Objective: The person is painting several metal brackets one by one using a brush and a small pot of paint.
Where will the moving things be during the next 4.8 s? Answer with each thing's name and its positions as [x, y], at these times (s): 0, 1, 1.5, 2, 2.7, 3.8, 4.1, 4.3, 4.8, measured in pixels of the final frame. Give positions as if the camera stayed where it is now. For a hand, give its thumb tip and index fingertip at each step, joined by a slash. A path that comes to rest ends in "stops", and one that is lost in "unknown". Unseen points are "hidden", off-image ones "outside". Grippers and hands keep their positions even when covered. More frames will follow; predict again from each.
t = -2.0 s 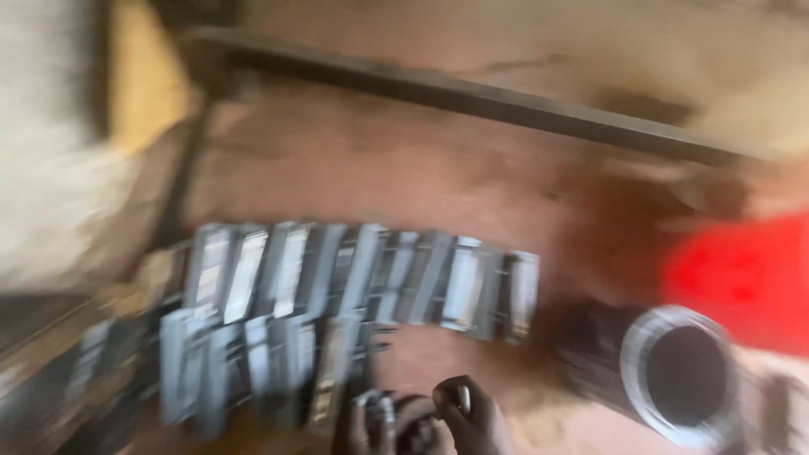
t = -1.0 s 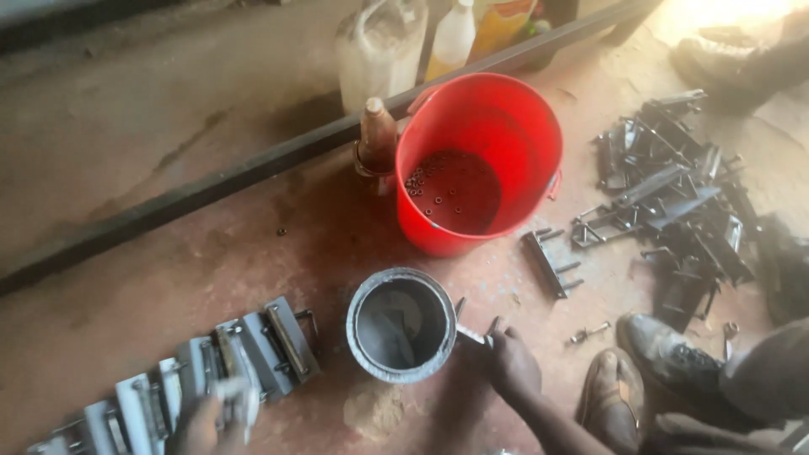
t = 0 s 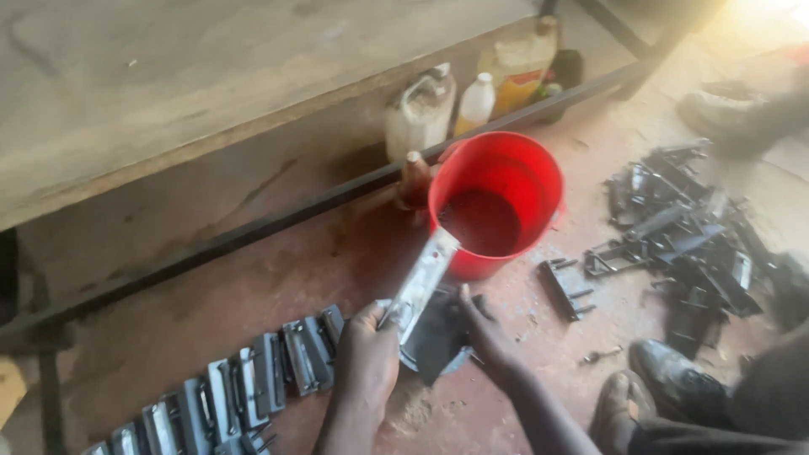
metal angle bracket with holes: [421, 284] [371, 254] [380, 251] [414, 275] [404, 276] [401, 264] [402, 266] [393, 264] [399, 249]
gray paintbrush: [445, 335] [439, 354] [482, 340] [513, 252] [486, 241] [522, 205] [528, 211] [510, 215] [457, 255]
left hand: [406, 317]/[417, 313] [357, 285]/[373, 286] [354, 289]/[368, 276] [375, 274]/[390, 294] [361, 272]/[382, 284] [346, 265]/[366, 278] [339, 268]/[355, 270] [337, 265]/[355, 268] [360, 289]/[351, 276]
right hand: [462, 289]/[452, 318] [435, 361]/[433, 357] [498, 314]/[493, 332] [541, 233]/[532, 236] [500, 227]/[492, 231] [537, 194]/[526, 199] [540, 195]/[527, 201] [528, 198]/[514, 205] [488, 244]/[471, 230]

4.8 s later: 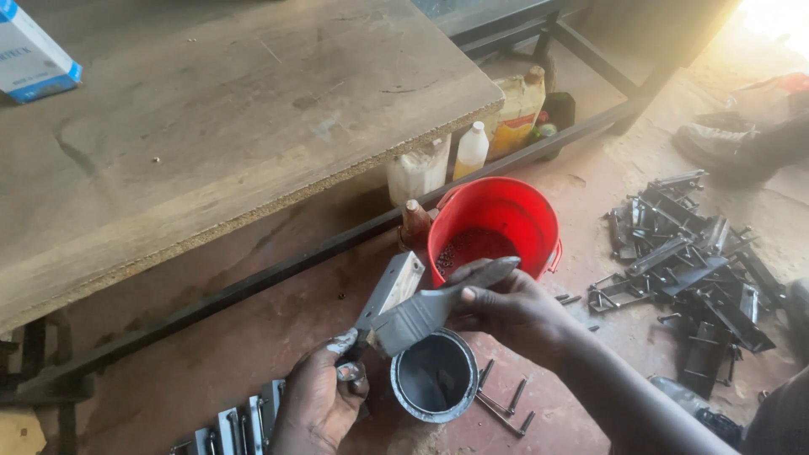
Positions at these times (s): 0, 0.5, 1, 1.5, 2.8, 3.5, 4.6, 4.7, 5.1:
metal angle bracket with holes: [388, 297] [408, 295] [405, 299] [408, 306] [399, 312] [386, 296] [399, 291] [397, 297] [391, 325]
gray paintbrush: [440, 305] [435, 314] [447, 296] [477, 233] [504, 240] [458, 277] [427, 323] [440, 293] [455, 281]
left hand: [352, 337]/[344, 325] [363, 337]/[353, 333] [359, 346]/[356, 331] [359, 346]/[352, 333] [352, 348]/[340, 340] [343, 336]/[337, 335] [347, 340]/[337, 327] [348, 336]/[339, 328] [365, 336]/[374, 325]
right hand: [467, 295]/[453, 280] [457, 300]/[448, 292] [460, 293]/[451, 286] [498, 255]/[490, 247] [526, 231]/[516, 225] [480, 280]/[469, 271] [450, 304]/[435, 296] [460, 282]/[447, 275] [473, 266]/[464, 261]

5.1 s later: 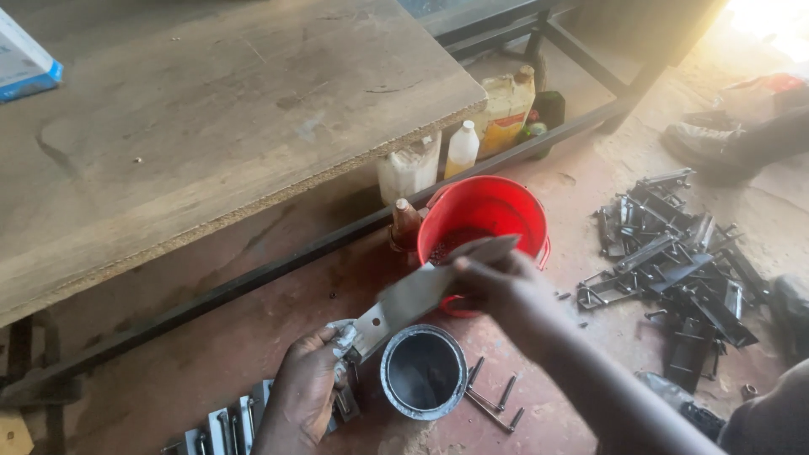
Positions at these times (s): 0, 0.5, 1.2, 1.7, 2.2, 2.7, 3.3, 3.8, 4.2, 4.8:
metal angle bracket with holes: [380, 322] [391, 315] [400, 335] [402, 319] [387, 308] [397, 308] [394, 292] [387, 305] [395, 297] [390, 298]
gray paintbrush: [442, 278] [508, 281] [430, 324] [429, 342] [457, 261] [450, 264] [403, 305] [448, 259] [476, 247] [474, 247]
left hand: [354, 333]/[364, 323] [350, 329]/[363, 327] [404, 332]/[397, 333] [392, 333]/[405, 361] [359, 333]/[369, 344] [373, 340]/[378, 344] [366, 343]/[375, 341] [364, 336]/[361, 341] [360, 338]/[357, 345] [359, 331]/[359, 342]
right hand: [461, 262]/[452, 258] [494, 256]/[479, 260] [425, 337]/[432, 337] [411, 353]/[416, 346] [473, 238]/[451, 257] [456, 257]/[447, 277] [410, 308]/[401, 300] [477, 240]/[461, 241] [490, 230]/[477, 239] [484, 240]/[470, 247]

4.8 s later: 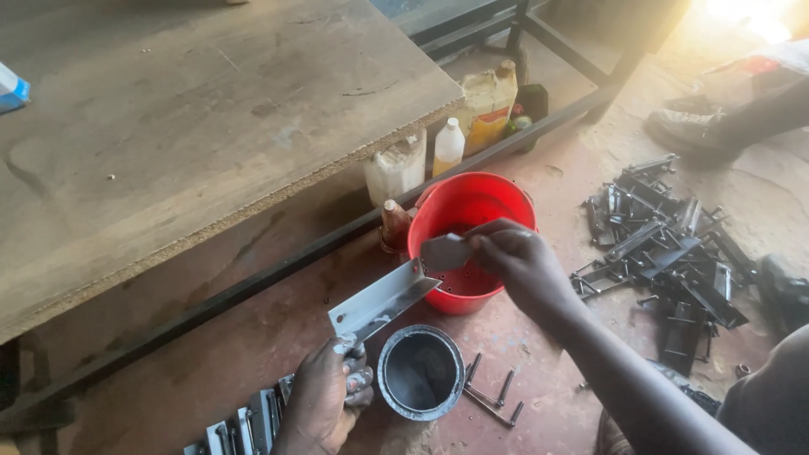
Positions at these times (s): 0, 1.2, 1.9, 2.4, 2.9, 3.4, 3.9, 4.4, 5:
metal angle bracket with holes: [382, 303] [391, 296] [367, 301] [347, 296] [351, 297] [394, 288] [410, 297] [398, 293] [394, 289]
gray paintbrush: [463, 248] [456, 270] [456, 314] [424, 359] [431, 362] [531, 269] [486, 269] [507, 254] [516, 232]
left hand: [353, 338]/[353, 350] [349, 331]/[345, 319] [338, 328]/[348, 351] [328, 328]/[342, 343] [328, 325]/[347, 336] [360, 317]/[370, 336] [375, 324]/[390, 326] [353, 328]/[363, 334] [352, 328]/[354, 334]
right hand: [473, 240]/[459, 248] [444, 268]/[450, 272] [467, 316]/[453, 309] [416, 363]/[422, 356] [427, 361]/[424, 354] [556, 246]/[567, 259] [511, 238]/[498, 256] [527, 236]/[516, 252] [540, 215]/[531, 229]

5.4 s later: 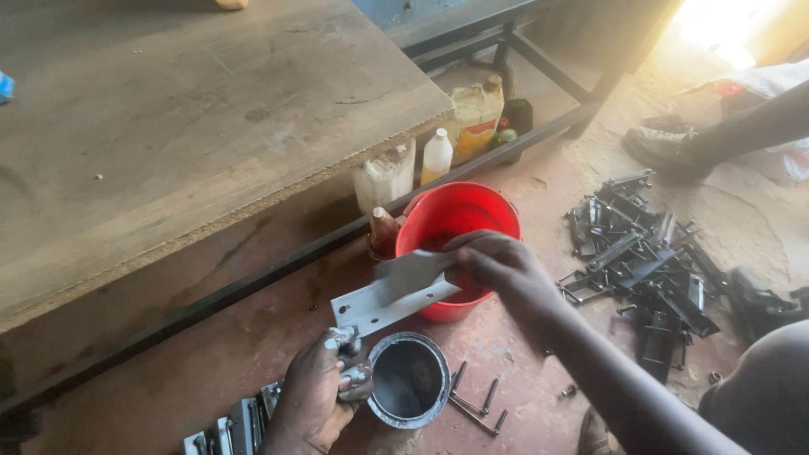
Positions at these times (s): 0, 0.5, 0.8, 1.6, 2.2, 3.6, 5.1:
metal angle bracket with holes: [389, 302] [386, 303] [379, 301] [369, 294] [367, 285] [370, 294] [379, 310]
gray paintbrush: [432, 265] [420, 257] [442, 253] [467, 246] [479, 223] [470, 234] [407, 340]
left hand: [352, 335]/[345, 346] [355, 333]/[349, 345] [347, 334]/[339, 345] [322, 330]/[334, 319] [330, 328]/[328, 343] [334, 336]/[325, 352] [368, 333]/[385, 343]
right hand: [457, 254]/[439, 257] [439, 255]/[423, 262] [467, 245]/[454, 254] [487, 227]/[482, 242] [499, 214]/[487, 224] [493, 219]/[480, 226] [387, 355]/[378, 346]

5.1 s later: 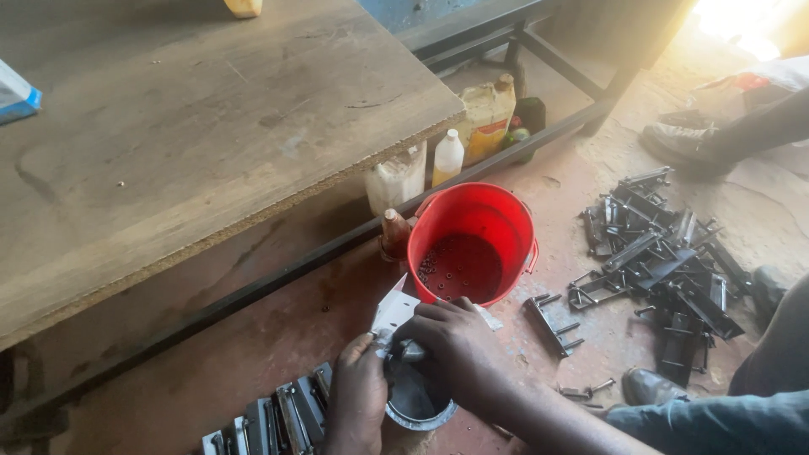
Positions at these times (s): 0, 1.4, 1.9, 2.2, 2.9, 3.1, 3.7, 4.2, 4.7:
metal angle bracket with holes: [396, 313] [429, 387] [390, 351] [384, 339] [391, 311] [389, 316] [353, 301] [371, 302] [409, 320]
gray paintbrush: [423, 344] [435, 324] [439, 314] [454, 295] [407, 321] [460, 256] [411, 342] [533, 283] hidden
left hand: [385, 336]/[401, 347] [405, 375]/[411, 382] [357, 355]/[368, 360] [343, 346]/[352, 349] [340, 352]/[327, 348] [350, 363]/[344, 346] [319, 349]/[312, 354] [337, 350]/[332, 337] [376, 352]/[383, 342]
right hand: [404, 359]/[395, 349] [421, 335]/[434, 334] [449, 270]/[454, 299] [460, 267]/[463, 288] [434, 291]/[420, 293] [480, 239]/[465, 243] [437, 335]/[412, 326] [534, 232]/[528, 260] [490, 394]/[497, 394]

